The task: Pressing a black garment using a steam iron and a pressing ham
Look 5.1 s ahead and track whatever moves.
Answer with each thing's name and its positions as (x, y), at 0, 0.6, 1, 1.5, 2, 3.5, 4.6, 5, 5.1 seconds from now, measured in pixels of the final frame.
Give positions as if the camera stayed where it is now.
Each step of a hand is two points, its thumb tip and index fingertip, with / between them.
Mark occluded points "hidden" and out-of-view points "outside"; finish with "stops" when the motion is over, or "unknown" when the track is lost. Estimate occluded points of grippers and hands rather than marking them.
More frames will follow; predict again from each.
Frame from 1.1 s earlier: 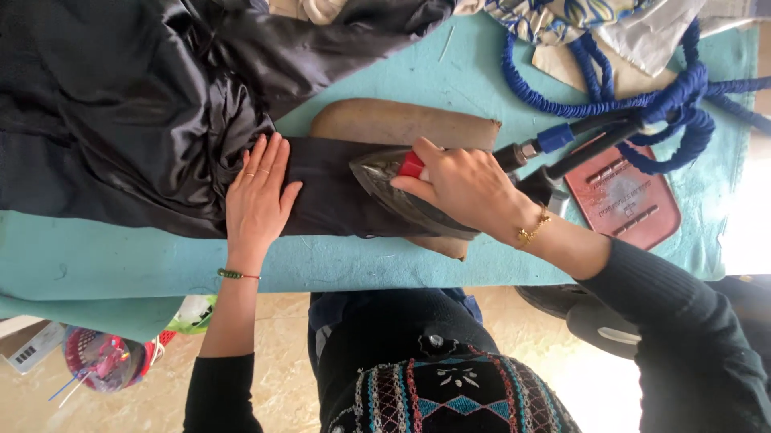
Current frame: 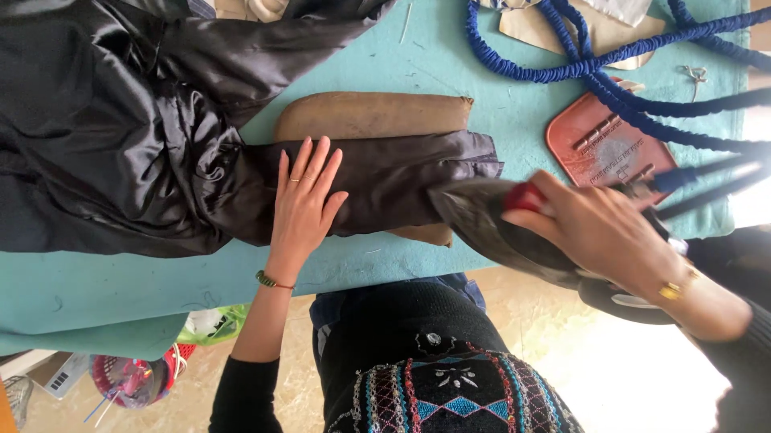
steam iron with red handle: (548, 231) (444, 183) (425, 179) (576, 204) (649, 183) stops
left hand: (346, 191)/(340, 152) (299, 179)/(295, 143) (296, 178)/(285, 143) (284, 175)/(271, 139) (413, 172)/(412, 168) (431, 165)/(423, 164) (402, 162)/(397, 154) (413, 189)/(407, 144) (413, 191)/(407, 145)
right hand: (508, 221)/(541, 203) (397, 196)/(421, 168) (378, 186)/(403, 156) (554, 169)/(560, 163) (645, 152)/(664, 150) (460, 162)/(467, 129) (469, 159)/(477, 127) (445, 190)/(456, 147) (450, 191)/(468, 149)

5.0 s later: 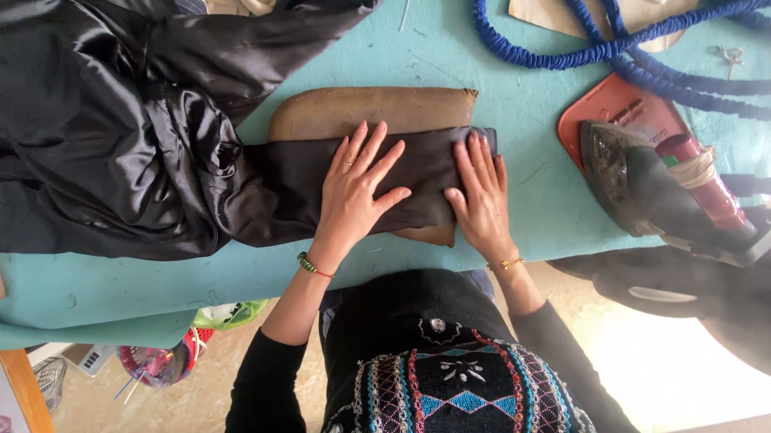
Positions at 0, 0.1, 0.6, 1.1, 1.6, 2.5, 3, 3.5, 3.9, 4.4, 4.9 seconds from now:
left hand: (412, 190)/(405, 143) (412, 191)/(405, 143) (412, 193)/(404, 140) (407, 166)/(405, 160) (415, 185)/(416, 153) (416, 191)/(417, 152) (417, 185)/(417, 149) (417, 191)/(418, 144) (418, 167)/(417, 143) (418, 189)/(413, 136) (423, 197)/(412, 128)
right hand: (445, 191)/(458, 145) (450, 192)/(470, 147) (421, 206)/(419, 173) (433, 224)/(439, 184) (435, 225)/(442, 186) (487, 157)/(494, 167) (449, 196)/(454, 185) (420, 216)/(423, 183) (422, 227)/(425, 191) (435, 228)/(435, 196) (438, 230)/(439, 199)

